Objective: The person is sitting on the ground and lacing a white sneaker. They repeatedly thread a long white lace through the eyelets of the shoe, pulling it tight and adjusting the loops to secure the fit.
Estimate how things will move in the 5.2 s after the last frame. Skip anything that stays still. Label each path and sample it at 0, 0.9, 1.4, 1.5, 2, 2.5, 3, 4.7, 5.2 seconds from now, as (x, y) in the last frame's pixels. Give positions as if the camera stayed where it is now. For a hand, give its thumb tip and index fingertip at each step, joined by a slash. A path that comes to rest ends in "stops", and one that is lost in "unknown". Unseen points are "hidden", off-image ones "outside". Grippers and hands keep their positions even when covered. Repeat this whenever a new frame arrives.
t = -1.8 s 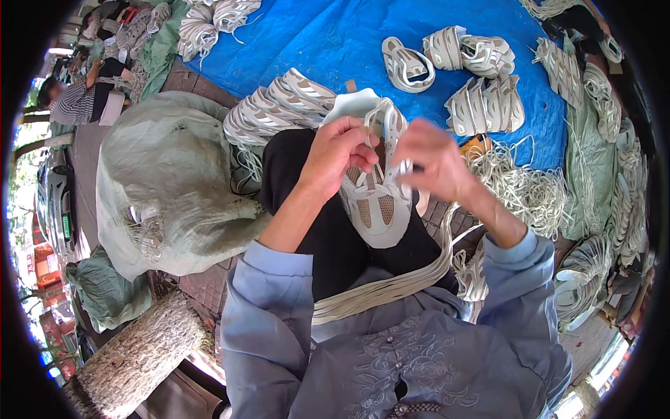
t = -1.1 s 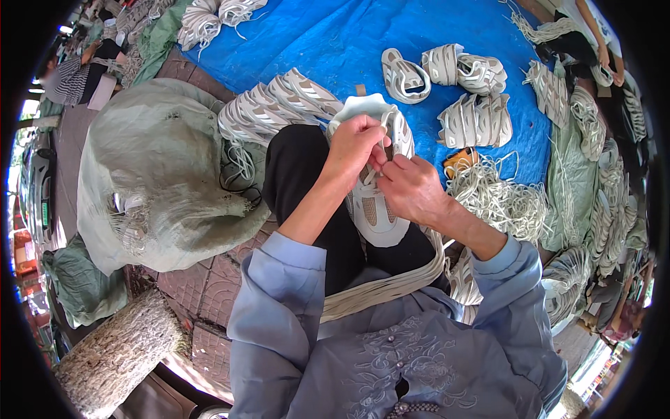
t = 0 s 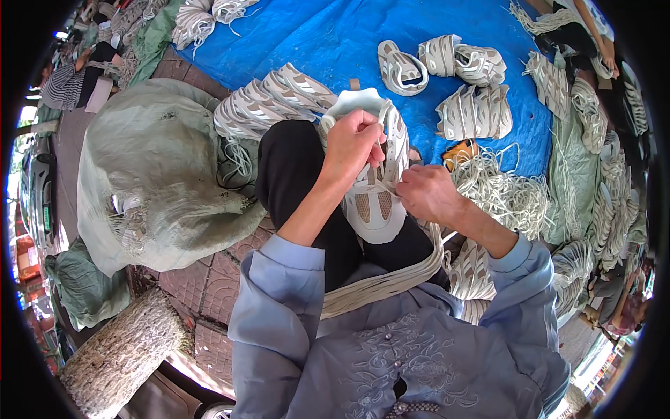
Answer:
white and beige sneaker upper: (368, 171) (364, 170) (361, 164) (357, 164) (352, 165) (361, 164) (358, 164) (362, 164) (368, 162)
long white shoelace: (375, 180) (374, 177) (371, 165) (366, 161) (365, 152) (370, 166) (373, 169) (365, 175) (372, 178)
left hand: (379, 127)/(381, 130) (373, 121)/(375, 124) (338, 100)/(338, 99) (314, 88)/(314, 88) (304, 50)/(307, 52) (360, 57)/(350, 58) (364, 76)/(367, 82) (86, 216)/(90, 205) (52, 281)/(56, 279)
right hand: (407, 194)/(408, 194) (396, 160)/(399, 158) (402, 162)/(402, 153) (396, 163)/(395, 155) (390, 166)/(389, 154) (374, 85)/(366, 88) (398, 88)/(396, 91) unknown

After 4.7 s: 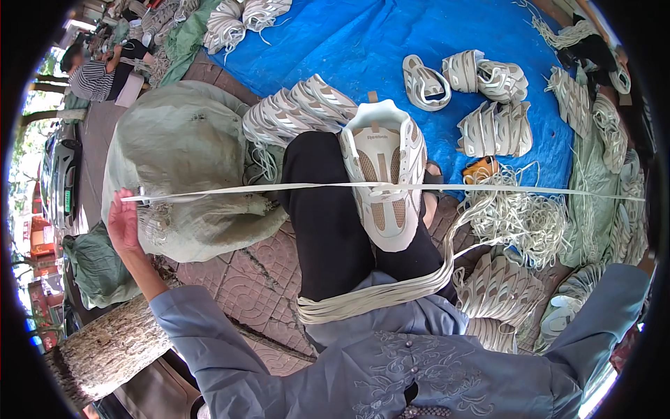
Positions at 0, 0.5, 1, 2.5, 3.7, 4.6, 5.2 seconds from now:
long white shoelace: (385, 188) (381, 189) (377, 184) (378, 202) (378, 197) (378, 192) (382, 191)
left hand: (112, 203)/(117, 193) (69, 259)/(74, 257) (104, 233)/(108, 223) (359, 201)/(360, 194) (372, 184)/(372, 179) (376, 190)/(383, 183) (375, 182)/(378, 178)

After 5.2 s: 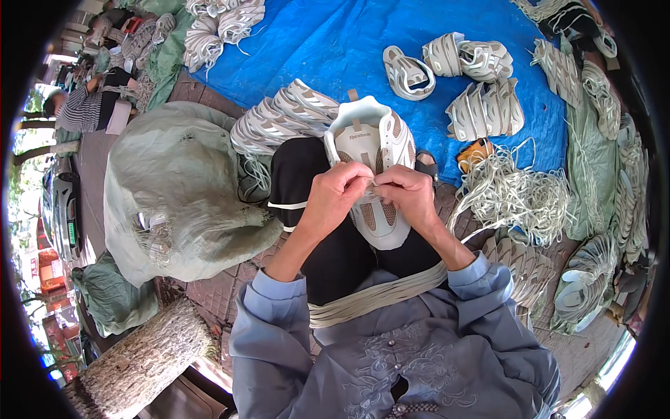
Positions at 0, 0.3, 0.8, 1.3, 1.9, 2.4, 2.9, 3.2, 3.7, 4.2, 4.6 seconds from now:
long white shoelace: (372, 190) (380, 189) (387, 191) (389, 190) (388, 186) (375, 185) (363, 179) (370, 176) (372, 181) (374, 177) (376, 176)
left hand: (364, 181)/(366, 177) (366, 175)/(369, 171) (380, 171)/(381, 174) (384, 171)/(387, 174) (378, 173)/(381, 175) (334, 153)/(336, 147) (296, 141)/(295, 139) (147, 180)/(148, 183) (348, 205)/(343, 202) (332, 193)/(333, 191) (351, 192)/(354, 186)
right hand: (376, 194)/(373, 180) (397, 187)/(397, 182) (400, 187)/(403, 187) (398, 179)/(404, 179) (399, 181)/(397, 167) (395, 182)/(389, 161) (394, 144)/(393, 150) (537, 66)/(541, 78) (398, 170)/(388, 162) (440, 127)/(433, 126) (494, 98)/(488, 91)

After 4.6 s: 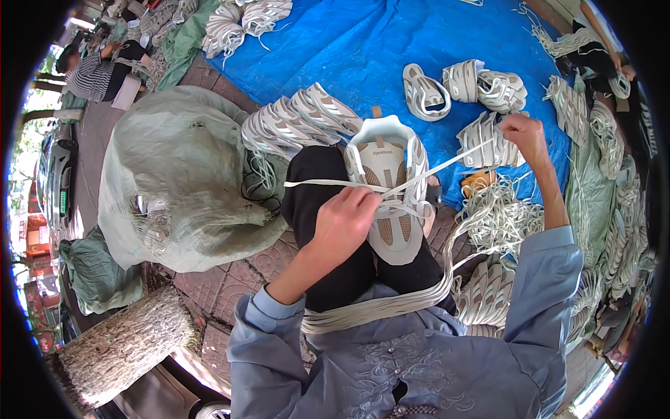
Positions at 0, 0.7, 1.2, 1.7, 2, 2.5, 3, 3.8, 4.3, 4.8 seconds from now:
left hand: (365, 207)/(370, 202) (366, 210)/(368, 205) (358, 189)/(367, 179) (371, 191)/(372, 187) (337, 166)/(338, 166) (289, 160)/(291, 158) (274, 156)/(276, 154) (215, 155)/(217, 156) (197, 143)/(205, 132) (120, 197)/(123, 194)
right hand: (509, 134)/(505, 126) (469, 148)/(466, 143) (514, 134)/(512, 134) (420, 216)/(420, 213) (425, 220)/(422, 214) (421, 198)/(415, 191) (414, 195)/(418, 192) (407, 199)/(398, 183) (435, 181)/(432, 172) (482, 152)/(472, 146)

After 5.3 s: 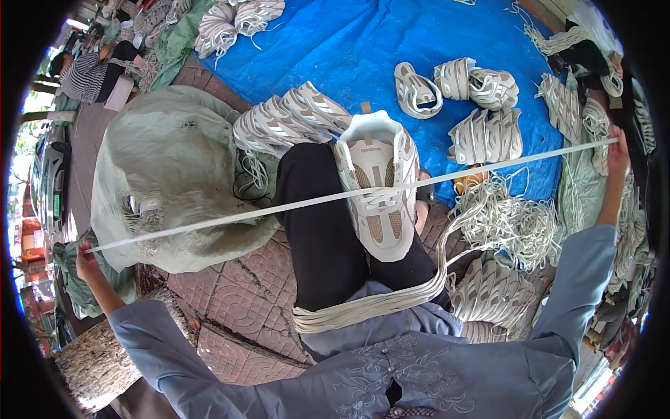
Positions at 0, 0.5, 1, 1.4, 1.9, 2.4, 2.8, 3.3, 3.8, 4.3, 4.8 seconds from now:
white and beige sneaker upper: (380, 185) (381, 185) (381, 185) (381, 187) (375, 188) (370, 197) (374, 197) (369, 196) (367, 197) (367, 196) (377, 190)
long white shoelace: (379, 193) (378, 194) (369, 195) (368, 198) (374, 197) (367, 206) (376, 205) (382, 205) (382, 204) (371, 195) (374, 176)
left hand: (77, 245)/(80, 243) (159, 200)/(160, 188) (346, 190)/(347, 189) (353, 199)/(351, 196) (352, 195)/(347, 195) (343, 209)/(341, 207) (367, 186)/(368, 185) (383, 183)/(385, 186) (382, 184)/(385, 185) (354, 186)/(356, 192) (211, 149)/(221, 144)
right hand: (622, 136)/(618, 127) (613, 148)/(608, 136) (379, 186)/(380, 186) (368, 196)/(372, 200) (395, 189)/(393, 186) (400, 199)/(399, 196) (395, 197)/(396, 191) (397, 193)/(402, 192) (394, 193)/(396, 187) (391, 195)/(391, 186) (423, 138)/(416, 142)

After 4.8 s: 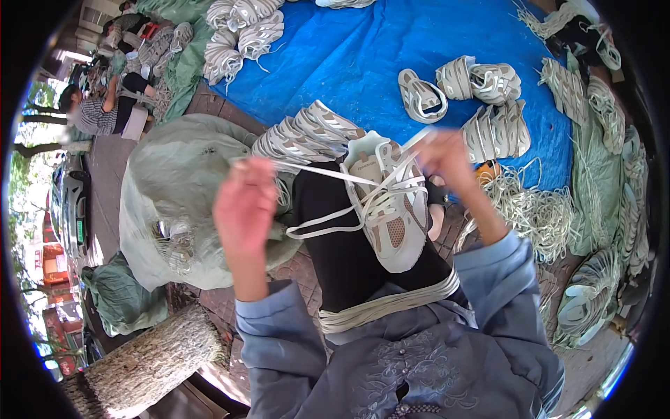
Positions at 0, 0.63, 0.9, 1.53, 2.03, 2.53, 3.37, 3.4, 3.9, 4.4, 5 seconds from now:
left hand: (234, 180)/(242, 175) (260, 192)/(258, 181) (366, 213)/(372, 204) (357, 204)/(357, 197) (353, 198)/(356, 188) (306, 178)/(309, 173) (372, 194)/(376, 190) (374, 194)/(378, 191) (376, 198)/(376, 206) (385, 209)/(383, 208) (386, 220)/(383, 217)
right hand: (425, 149)/(419, 153) (465, 139)/(461, 129) (399, 190)/(393, 186) (396, 188)/(389, 185) (422, 165)/(418, 165) (419, 171)/(415, 171) (397, 197)/(400, 193) (399, 198)/(401, 194) (395, 197)/(394, 187) (402, 218)/(396, 205) (403, 220)/(399, 211)

